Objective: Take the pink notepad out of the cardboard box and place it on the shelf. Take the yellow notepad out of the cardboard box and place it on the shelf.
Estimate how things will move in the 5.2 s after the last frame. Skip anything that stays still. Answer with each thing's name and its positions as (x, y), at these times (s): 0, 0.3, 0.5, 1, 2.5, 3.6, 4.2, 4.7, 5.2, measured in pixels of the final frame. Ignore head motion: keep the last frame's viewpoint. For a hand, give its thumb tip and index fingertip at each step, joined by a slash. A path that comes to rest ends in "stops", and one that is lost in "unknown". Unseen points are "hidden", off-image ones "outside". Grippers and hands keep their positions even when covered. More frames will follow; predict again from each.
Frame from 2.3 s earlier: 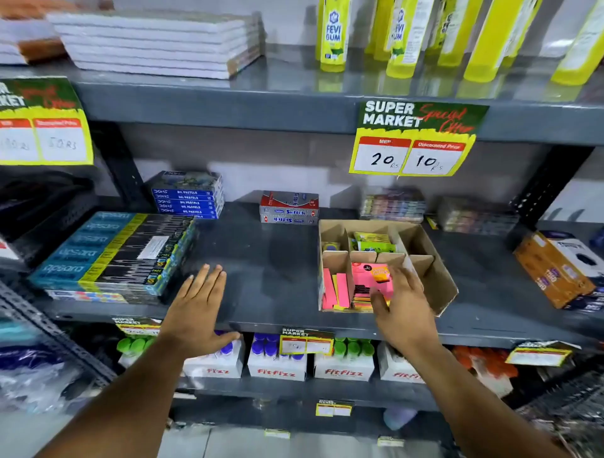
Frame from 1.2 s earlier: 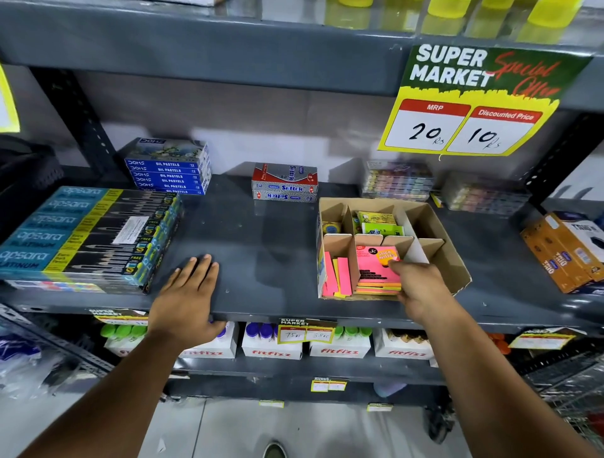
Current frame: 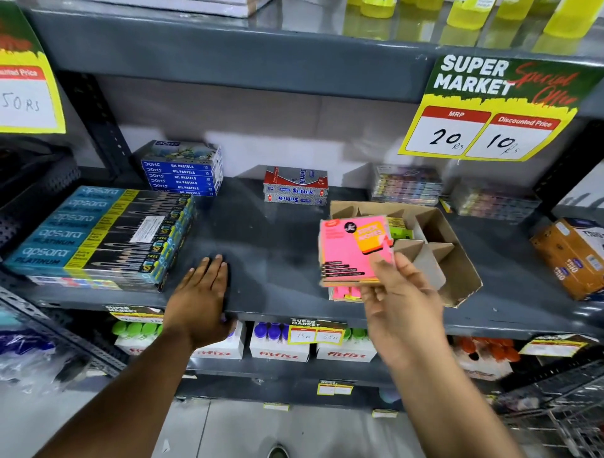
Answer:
pink notepad: (356, 249) (297, 294) (300, 286) (304, 280) (245, 279) (251, 285) stops
orange notepad: hidden hidden hidden hidden (298, 303) (264, 231) (255, 240) stops
yellow notepad: hidden hidden hidden hidden hidden (303, 287) (303, 287) (296, 285) (293, 238)
left hand: (232, 317)/(222, 263) (230, 313)/(222, 262) (232, 316)/(221, 264) (232, 317)/(221, 265) (232, 314)/(220, 258) (225, 308)/(219, 261) (225, 306)/(219, 263) (220, 301)/(219, 260) (227, 307)/(220, 260)
right hand: (365, 264)/(375, 255) (302, 297)/(319, 297) (305, 290)/(325, 297) (309, 277)/(334, 290) (246, 301)/(242, 244) (261, 256)/(258, 202) (255, 257)/(251, 203) (301, 308)/(278, 247) (307, 258)/(291, 225)

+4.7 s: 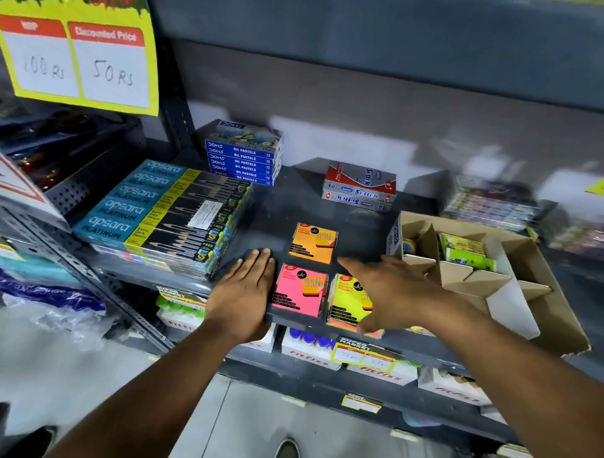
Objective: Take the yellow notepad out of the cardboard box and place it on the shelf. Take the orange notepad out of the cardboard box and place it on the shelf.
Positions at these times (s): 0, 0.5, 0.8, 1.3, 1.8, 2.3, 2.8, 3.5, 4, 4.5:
yellow notepad: (354, 304) (355, 249) (353, 254) (345, 252) stops
pink notepad: hidden (357, 306) (357, 306) (350, 305) (295, 289) (290, 293) stops
orange notepad: hidden hidden hidden hidden (353, 317) (353, 317) (351, 279) (308, 240) (305, 244) (305, 244)
yellow notepad: hidden hidden hidden hidden hidden hidden (354, 311) (354, 311) (353, 307) (358, 274)
left hand: (265, 300)/(270, 257) (272, 309)/(270, 257) (271, 311)/(269, 259) (267, 302)/(269, 257) (270, 310)/(270, 256) (268, 312)/(270, 254) (270, 309)/(271, 254) (266, 317)/(268, 261) (267, 313)/(269, 256) (270, 310)/(270, 256)
right hand: (355, 329)/(338, 255) (364, 271)/(351, 231) (359, 273)/(344, 223) (342, 323)/(336, 246) (291, 299)/(290, 225) (323, 314)/(318, 233) (346, 303)/(337, 232) (306, 261)/(305, 205) (343, 319)/(341, 269) (359, 298)/(363, 255)

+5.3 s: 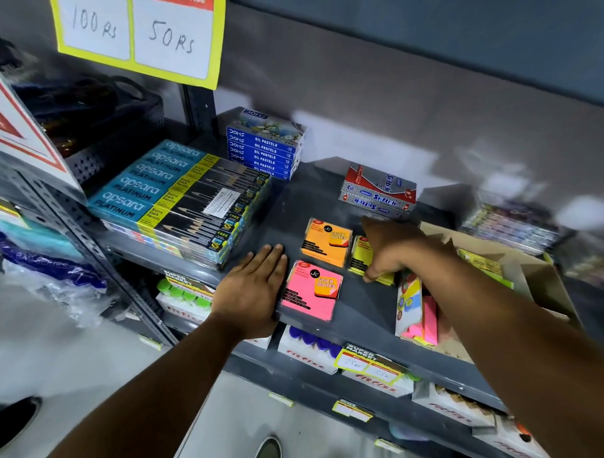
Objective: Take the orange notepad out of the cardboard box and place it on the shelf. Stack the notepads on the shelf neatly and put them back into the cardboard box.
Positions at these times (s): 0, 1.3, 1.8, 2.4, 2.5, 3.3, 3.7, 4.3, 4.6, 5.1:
pink notepad: (311, 290) (311, 290) (311, 290) (311, 290) (311, 290) (305, 316) (456, 323) hidden hidden hidden
orange notepad: (327, 242) (327, 242) (321, 254) hidden hidden hidden hidden hidden hidden hidden
yellow notepad: (370, 259) (324, 238) (325, 235) (310, 282) (309, 282) (307, 280) (423, 263) (476, 316) (469, 325) (473, 329)
right hand: (365, 284)/(366, 232) (322, 267)/(322, 215) (323, 266)/(319, 188) (309, 309)/(305, 228) (307, 312)/(306, 228) (303, 314)/(311, 244) (418, 309)/(428, 214) (470, 359)/(471, 266) (460, 364)/(465, 272) (460, 361)/(474, 270)

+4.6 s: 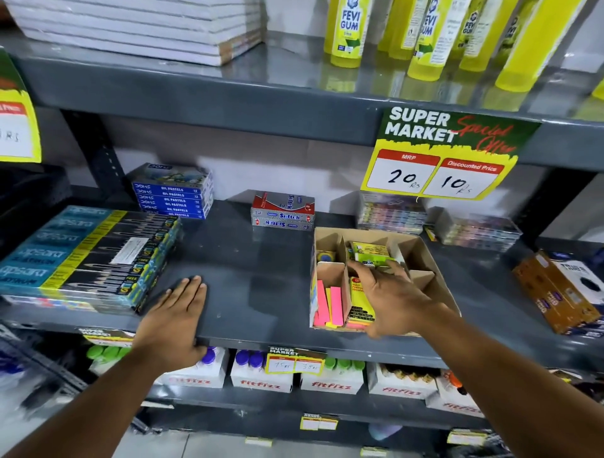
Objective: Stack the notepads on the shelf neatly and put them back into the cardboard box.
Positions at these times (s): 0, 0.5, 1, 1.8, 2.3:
right hand: (364, 335)/(349, 258) (362, 332)/(351, 254) (373, 316)/(398, 299) (379, 303)/(393, 289) (378, 326)/(391, 307)

